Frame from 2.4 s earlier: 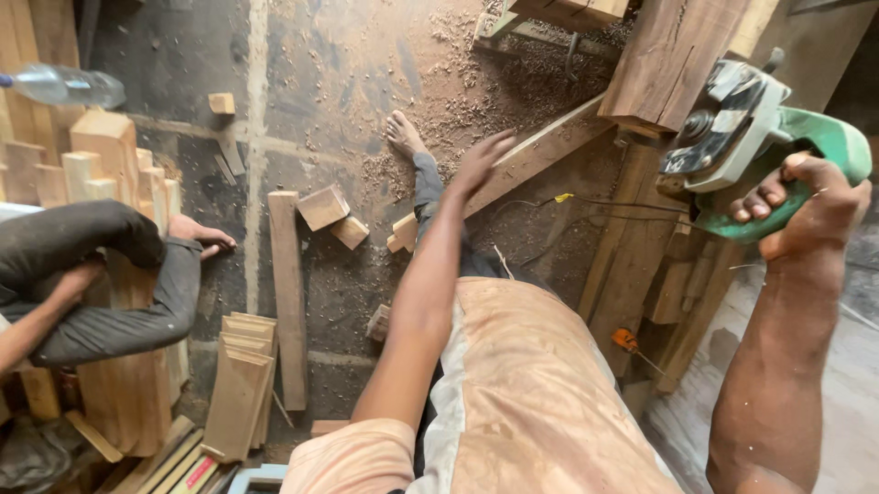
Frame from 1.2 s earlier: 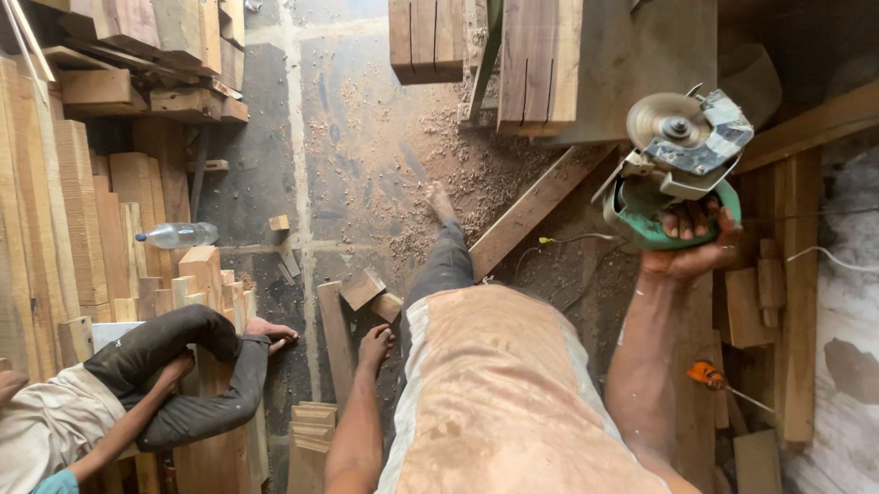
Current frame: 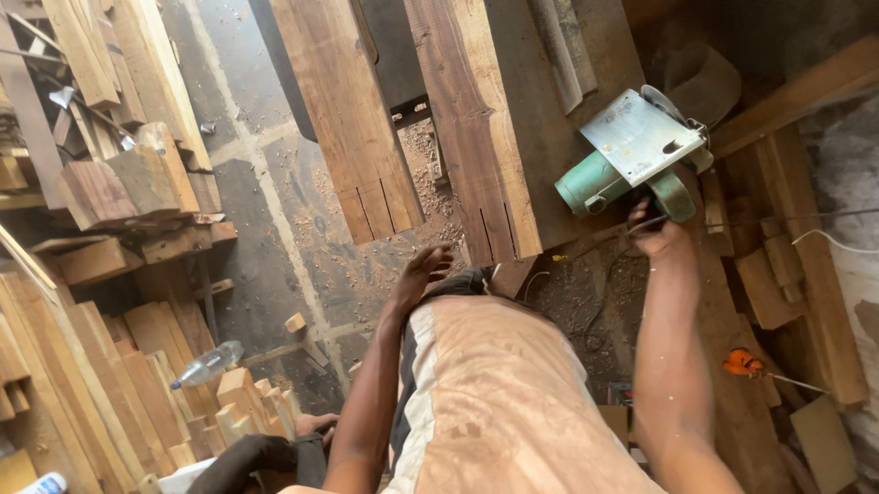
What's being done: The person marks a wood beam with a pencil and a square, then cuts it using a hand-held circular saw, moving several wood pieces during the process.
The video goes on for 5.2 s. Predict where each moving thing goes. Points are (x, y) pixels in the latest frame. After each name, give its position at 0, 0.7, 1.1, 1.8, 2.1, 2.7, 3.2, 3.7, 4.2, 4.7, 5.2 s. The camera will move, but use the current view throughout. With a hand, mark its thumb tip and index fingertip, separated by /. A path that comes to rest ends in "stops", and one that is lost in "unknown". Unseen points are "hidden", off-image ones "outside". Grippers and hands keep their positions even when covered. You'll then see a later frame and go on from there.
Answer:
light brown wood beam with pale edge: (470, 123) (470, 108) (468, 99) (479, 117) (479, 109) (451, 76) (437, 19) (445, 55) (451, 65) stops
left hand: (438, 255)/(447, 248) (488, 237)/(457, 220) (487, 232)/(467, 210) (512, 278)/(504, 253) (508, 254)/(459, 223) (484, 128)/(432, 112) (471, 70)/(409, 51) (489, 67)/(391, 29) (493, 80)/(400, 38) (486, 82)/(395, 51) (463, 126)/(402, 110)
right hand: (674, 186)/(655, 190) (608, 256)/(596, 270) (524, 225)/(519, 216) (525, 270)/(560, 234) (518, 278)/(569, 233) (508, 279)/(570, 232) (472, 236)/(543, 194) (478, 245)/(539, 203) (546, 265)/(541, 285) (553, 259)/(535, 245) (576, 298)/(558, 276)

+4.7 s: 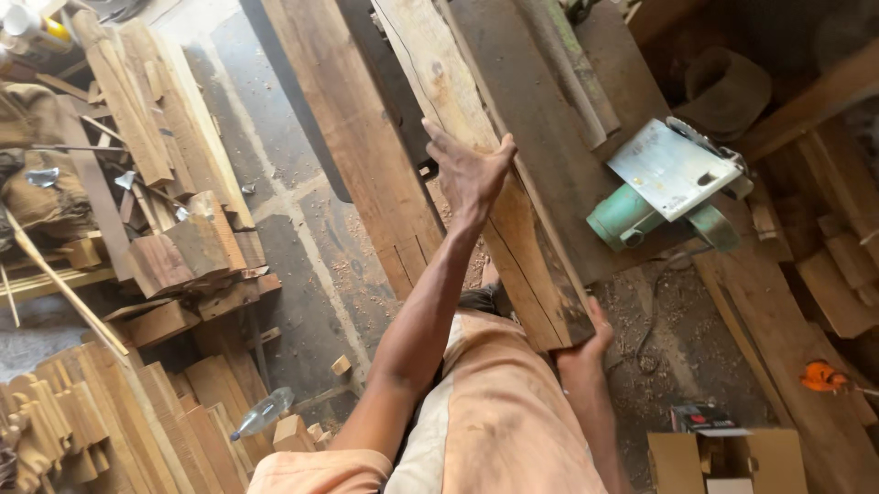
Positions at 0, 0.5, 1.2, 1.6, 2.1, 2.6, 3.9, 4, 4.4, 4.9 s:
light brown wood beam with pale edge: (467, 130) (471, 140) (470, 130) (452, 120) (464, 133) (453, 92) stops
dark reddish-brown wood beam: (354, 137) (354, 137) (354, 137) (354, 137) (354, 137) (354, 137) (360, 178) (362, 190) (340, 164) (268, 71)
left hand: (507, 142)/(418, 125) (490, 184)/(428, 174) (476, 161)/(422, 132) (470, 150)/(411, 124) (455, 110)/(401, 95) (363, 221)/(342, 212) (394, 265)/(417, 260) (390, 265)/(406, 261) (394, 270)/(402, 263) (245, 105)/(250, 103)
right hand: (595, 297)/(574, 283) (626, 339)/(604, 314) (603, 339)/(602, 323) (606, 315)/(600, 297) (590, 282)/(584, 266) (484, 318)/(492, 299) (417, 281)/(473, 243) (409, 286)/(466, 248) (398, 291)/(453, 252) (360, 300)/(429, 267)

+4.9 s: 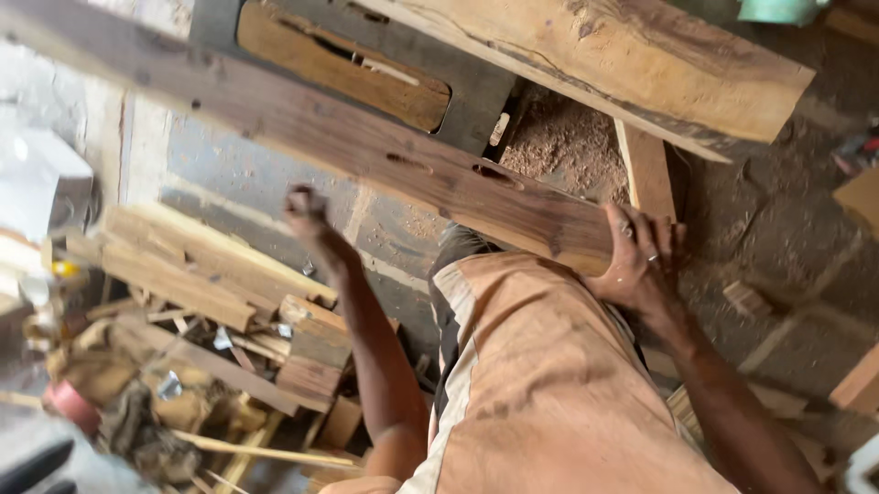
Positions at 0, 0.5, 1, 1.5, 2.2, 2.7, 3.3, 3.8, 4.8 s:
dark reddish-brown wood beam: (323, 137) (369, 120) (362, 53) (366, 55) (339, 136) (337, 95) (336, 114) stops
left hand: (311, 192)/(305, 188) (231, 61)/(196, 121) outside/(194, 23) outside (149, 59)/(133, 26) (82, 24)/(99, 17) outside outside outside
right hand: (563, 282)/(608, 200) (681, 223)/(662, 223) (687, 180)/(664, 185) (675, 195)/(661, 192) (615, 246)/(603, 242) (637, 222)/(633, 217) outside outside outside

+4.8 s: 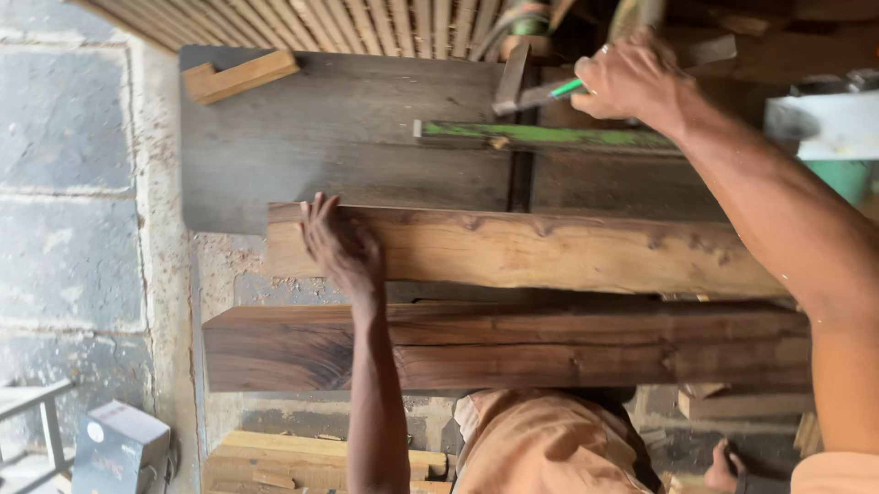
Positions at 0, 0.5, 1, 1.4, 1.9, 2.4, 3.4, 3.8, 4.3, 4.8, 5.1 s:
green pencil: (569, 88) (688, 207) (808, 327) (827, 363) (799, 346) outside outside outside outside stops
metal try square: (543, 91) (692, 280) (688, 276) (707, 283) (773, 286) (804, 279) (802, 283) (795, 286) stops
left hand: (345, 219)/(331, 198) (715, 279)/(731, 230) (764, 226)/(750, 203) (786, 216)/(779, 191) (794, 225)/(782, 192) (813, 226)/(806, 191) (814, 231)/(807, 196) (809, 235)/(805, 198) (813, 232)/(808, 196) stops
right hand: (590, 94)/(612, 85) (767, 335)/(730, 351) (815, 334)/(821, 307) (821, 357)/(806, 341) (782, 355)/(765, 341) (859, 328)/(841, 323) (871, 263)/outside (852, 255)/(864, 247) (858, 243)/(870, 234) (862, 242)/(875, 230) (862, 241)/(877, 228)

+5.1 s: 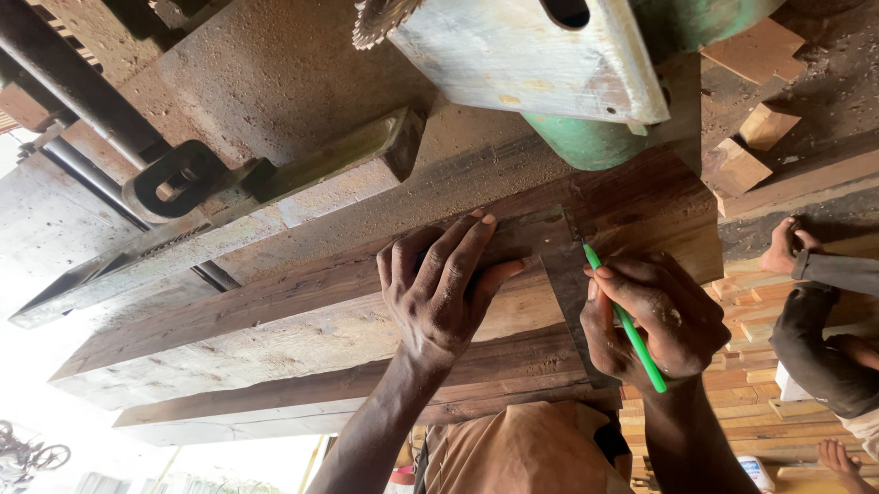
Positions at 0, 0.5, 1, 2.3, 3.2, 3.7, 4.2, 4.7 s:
green pencil: (624, 316) (628, 316) (643, 302) (690, 390) (513, 492) (406, 453) (379, 463) (76, 418)
metal try square: (567, 288) (569, 293) (576, 308) (583, 334) (367, 366) (208, 381) (131, 416) (58, 427)
left hand: (521, 266)/(487, 217) (520, 265)/(487, 219) (519, 263)/(483, 222) (521, 266)/(481, 223) (292, 347)/(253, 327) (116, 369)/(97, 349) (63, 403)/(31, 389) (37, 401)/outside
right hand: (596, 273)/(605, 260) (598, 274)/(606, 266) (607, 271)/(609, 263) (664, 351)/(662, 347) (507, 488)/(499, 463) (387, 452)/(404, 434) (348, 463)/(395, 434) (61, 416)/(78, 395)

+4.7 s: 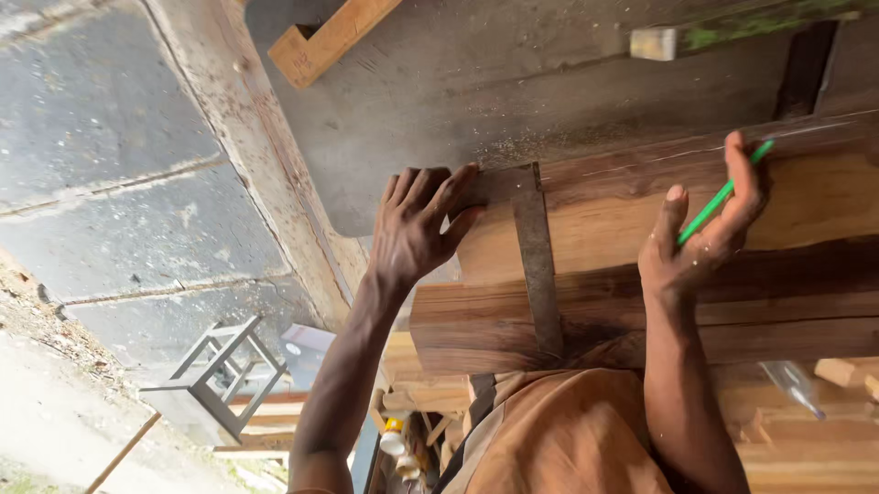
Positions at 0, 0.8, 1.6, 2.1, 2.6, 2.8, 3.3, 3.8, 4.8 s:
green pencil: (724, 193) (709, 186) (753, 109) (767, 122) (771, 124) (770, 125) (772, 125) (764, 125) (768, 92)
metal try square: (533, 250) (505, 228) (566, 202) (570, 212) (570, 212) (571, 213) (573, 213) (570, 209) (556, 204)
left hand: (481, 215)/(470, 167) (600, 218)/(607, 169) (677, 177)/(659, 119) (670, 184)/(665, 135) (660, 185)/(661, 131) (667, 187)/(665, 131) (670, 187)/(662, 131) (662, 184)/(657, 134) (665, 179)/(651, 131)
right hand: (681, 193)/(733, 161) (681, 181)/(704, 151) (724, 153)/(723, 128) (737, 163)/(764, 152) (737, 162)/(772, 154) (740, 163)/(768, 154) (742, 163)/(775, 157) (737, 161)/(764, 153) (765, 96)/(730, 86)

